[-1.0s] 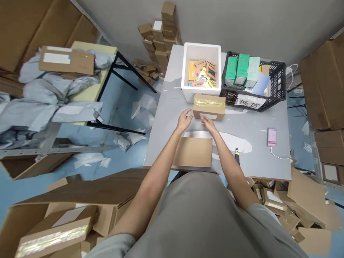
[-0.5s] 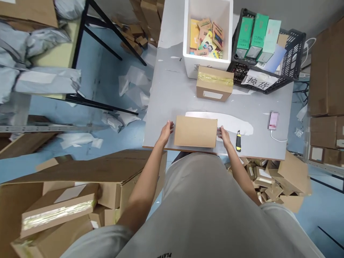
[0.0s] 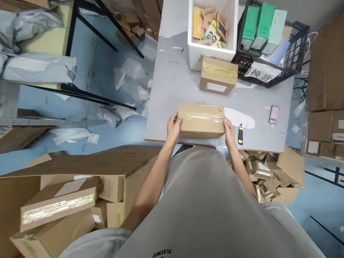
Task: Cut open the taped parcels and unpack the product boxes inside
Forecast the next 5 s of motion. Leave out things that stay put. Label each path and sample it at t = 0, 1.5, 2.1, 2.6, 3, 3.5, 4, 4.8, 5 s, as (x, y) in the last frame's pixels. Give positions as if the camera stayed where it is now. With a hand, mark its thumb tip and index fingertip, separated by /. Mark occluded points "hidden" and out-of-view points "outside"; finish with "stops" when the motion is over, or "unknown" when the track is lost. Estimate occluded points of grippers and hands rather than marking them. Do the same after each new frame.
plain taped cardboard box: (201, 120) (200, 124) (200, 124) (201, 125) (202, 125) (201, 126) (192, 127) (194, 126) (195, 126)
yellow and black utility knife: (240, 134) (197, 126) (193, 126) (189, 126) (230, 128) (229, 127) (222, 131) (221, 125) (220, 123)
left hand: (181, 117)/(179, 113) (189, 130)/(188, 122) (190, 131)/(190, 121) (189, 130)/(189, 121) (187, 129)/(187, 121) (187, 128)/(182, 120) (170, 127)/(163, 119) (177, 117)/(176, 109) (180, 119)/(180, 111)
right hand: (226, 119)/(222, 116) (198, 127)/(199, 125) (192, 127)/(195, 126) (195, 126)/(194, 126) (229, 127)/(228, 129) (230, 128)/(230, 128) (215, 125)/(219, 130) unknown

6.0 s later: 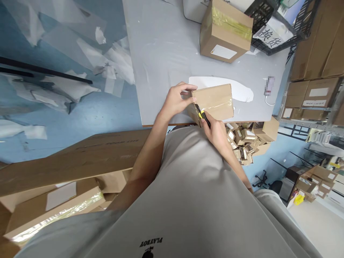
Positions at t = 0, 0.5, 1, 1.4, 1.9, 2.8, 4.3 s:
yellow and black utility knife: (202, 115) (202, 122) (200, 122) (201, 127) (234, 105) (233, 108) (230, 112)
left hand: (199, 99)/(197, 90) (196, 100)/(196, 92) (197, 99)/(194, 91) (197, 100)/(189, 91) (199, 114)/(189, 96) (217, 103)/(213, 93) (228, 106)/(226, 98)
right hand: (204, 119)/(200, 113) (204, 126)/(200, 118) (206, 130)/(201, 124) (210, 135)/(203, 126) (230, 108)/(229, 108) (234, 111)/(228, 107) (233, 118)/(231, 109)

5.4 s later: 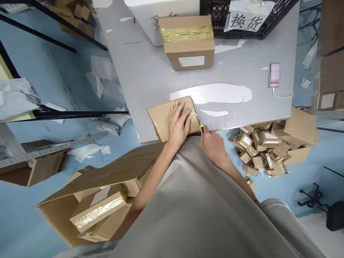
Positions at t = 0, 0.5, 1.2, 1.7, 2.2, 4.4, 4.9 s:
plain taped cardboard box: (173, 119) (165, 122) (191, 112) (187, 111) (188, 113) (190, 112) (187, 114)
yellow and black utility knife: (202, 129) (209, 119) (217, 106) (187, 114) (176, 115) (217, 103) (180, 128)
left hand: (190, 117)/(191, 109) (148, 122)/(125, 116) (169, 113)/(170, 109) (172, 122)/(171, 111) (174, 124)/(173, 111) (168, 112)/(167, 105) (168, 112)/(167, 104)

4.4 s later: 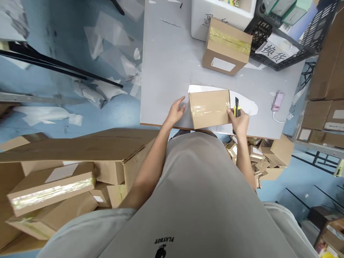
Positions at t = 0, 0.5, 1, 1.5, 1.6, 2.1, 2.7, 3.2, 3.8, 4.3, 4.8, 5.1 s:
yellow and black utility knife: (236, 109) (184, 112) (168, 108) (168, 106) (169, 107) (183, 121) (207, 126) (250, 112) (253, 113) (251, 118) (259, 115) (256, 112)
left hand: (188, 102)/(187, 96) (193, 103)/(194, 95) (194, 103)/(195, 96) (193, 103)/(195, 95) (193, 103)/(194, 96) (193, 106)/(193, 100) (192, 101)/(188, 93) (190, 118)/(188, 108) (189, 119)/(189, 106) (190, 111)/(190, 99) (223, 117)/(227, 108) (223, 117)/(227, 109)
right hand: (228, 108)/(230, 111) (204, 122)/(202, 119) (195, 121)/(193, 117) (195, 120)/(194, 116) (194, 121)/(194, 118) (197, 132)/(197, 128) (202, 135)/(198, 127) (231, 115)/(227, 115) (229, 117)/(226, 113) stops

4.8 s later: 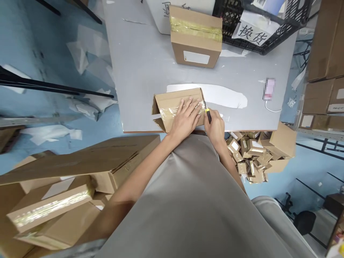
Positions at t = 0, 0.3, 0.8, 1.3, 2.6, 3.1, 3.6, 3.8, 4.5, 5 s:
plain taped cardboard box: (179, 110) (179, 109) (180, 109) (182, 109) (195, 109) (199, 103) (180, 105) (178, 104) (178, 101) (178, 107)
yellow and black utility knife: (208, 113) (207, 112) (208, 123) (225, 109) hidden (221, 118) stops
left hand: (200, 115)/(204, 105) (200, 115)/(205, 106) (199, 113)/(204, 106) (168, 107)/(157, 95) (151, 104)/(160, 107) (172, 101)/(175, 105) (160, 112)/(149, 98) (162, 116)/(145, 99) (174, 125)/(149, 108) (173, 117)/(174, 108)
right hand: (206, 114)/(203, 111) (206, 113)/(204, 112) (208, 128)/(208, 128) (223, 113)/(227, 108) (221, 102)/(216, 101) (228, 103)/(227, 99) (203, 99)/(204, 91) (201, 102)/(204, 90) (197, 78)/(201, 80) (186, 100)/(182, 97)

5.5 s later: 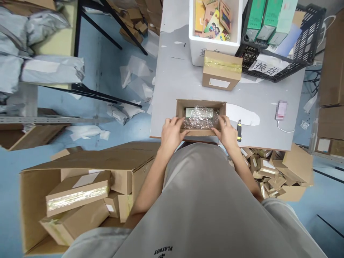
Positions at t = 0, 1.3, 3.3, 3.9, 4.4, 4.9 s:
plain taped cardboard box: (201, 118) (200, 120) (191, 117) stops
green and pink product box: (199, 113) (197, 115) (194, 106) (191, 109) (201, 118) (205, 122)
left hand: (190, 129)/(188, 120) (212, 135)/(207, 131) (183, 112)/(177, 102) (173, 120)/(177, 118) (183, 136)/(188, 126) (207, 145)/(192, 131)
right hand: (213, 127)/(217, 117) (207, 109)/(205, 107) (208, 113)/(212, 100) (211, 96)/(216, 98) (225, 97)/(221, 97) (215, 105)/(217, 96)

